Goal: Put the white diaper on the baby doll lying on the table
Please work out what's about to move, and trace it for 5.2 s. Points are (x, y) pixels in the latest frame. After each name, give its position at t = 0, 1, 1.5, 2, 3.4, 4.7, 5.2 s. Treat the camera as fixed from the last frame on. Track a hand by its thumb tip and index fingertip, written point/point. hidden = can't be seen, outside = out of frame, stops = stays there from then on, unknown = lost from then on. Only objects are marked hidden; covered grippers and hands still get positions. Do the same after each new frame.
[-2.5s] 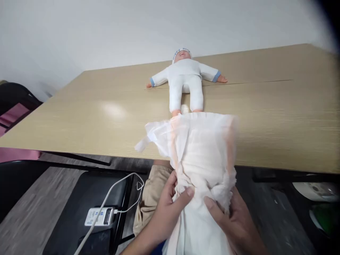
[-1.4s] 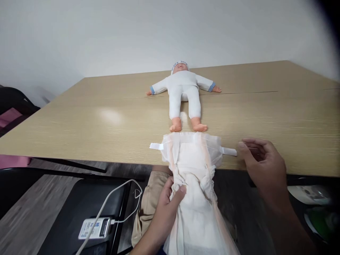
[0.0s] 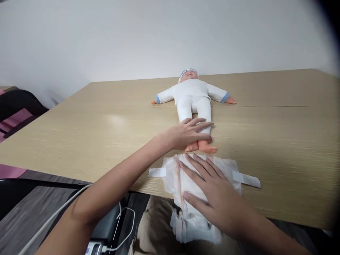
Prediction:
white diaper: (198, 195) (193, 145) (192, 123) (192, 123) (192, 123) (188, 106) (192, 116)
baby doll in white outfit: (193, 97) (192, 88) (186, 87) (190, 96) (189, 99) (191, 109) (191, 109)
left hand: (188, 141)/(208, 138) (222, 69)/(230, 71) (214, 101)/(222, 89) (180, 132)/(189, 118) (184, 143)/(180, 130) (181, 91)/(181, 93) (177, 90)/(173, 96)

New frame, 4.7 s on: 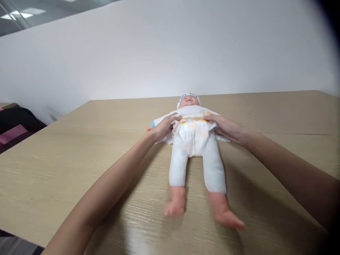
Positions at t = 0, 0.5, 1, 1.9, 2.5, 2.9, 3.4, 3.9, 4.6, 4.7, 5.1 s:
white diaper: (192, 136) (198, 149) (198, 151) (198, 152) (202, 156) (193, 153) (191, 154) (196, 158) stops
left hand: (183, 118)/(183, 118) (178, 118)/(174, 122) (173, 140)/(182, 134) (228, 152)/(224, 133) (215, 143)/(213, 113) (170, 142)/(168, 135) (163, 145)/(155, 151) (187, 125)/(179, 140) (175, 129)/(170, 127) (182, 135)/(179, 137) (191, 170)/(187, 176)
right hand: (201, 117)/(198, 120) (221, 126)/(220, 123) (228, 152)/(219, 144) (234, 134)/(246, 146) (216, 150)/(207, 135) (202, 141)/(199, 139) (180, 140)/(188, 138) (175, 140)/(189, 142) (201, 134)/(195, 131) (206, 137)/(205, 135) (216, 159)/(212, 136)

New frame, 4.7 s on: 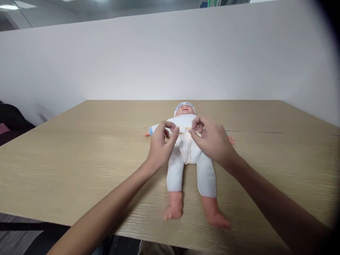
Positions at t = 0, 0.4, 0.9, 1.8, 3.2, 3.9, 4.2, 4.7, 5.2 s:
left hand: (178, 128)/(176, 131) (184, 155)/(181, 161) (185, 159)/(177, 160) (191, 164)/(181, 165) (186, 159)/(178, 153) (187, 157)/(181, 153) (186, 154)/(186, 152) (182, 148)/(182, 149) (187, 155)/(184, 154)
right hand: (196, 131)/(194, 129) (203, 148)/(200, 132) (203, 149)/(197, 134) (196, 165)/(197, 164) (197, 161)/(202, 156) (200, 157)/(201, 160) (198, 159)/(203, 164) (197, 156)/(203, 162) (195, 159)/(200, 162)

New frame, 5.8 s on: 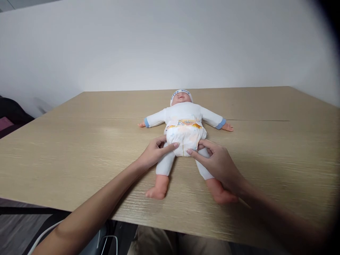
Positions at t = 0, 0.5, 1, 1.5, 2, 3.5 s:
left hand: (180, 144)/(180, 143) (182, 146)/(180, 140) (181, 145)/(179, 146) (180, 142)/(179, 145) (178, 142)/(178, 146) (176, 139)/(171, 141)
right hand: (189, 150)/(197, 154) (190, 148)/(191, 151) (189, 147)/(197, 154) (190, 145)/(195, 153) (192, 144)/(200, 155) (198, 143)/(201, 150)

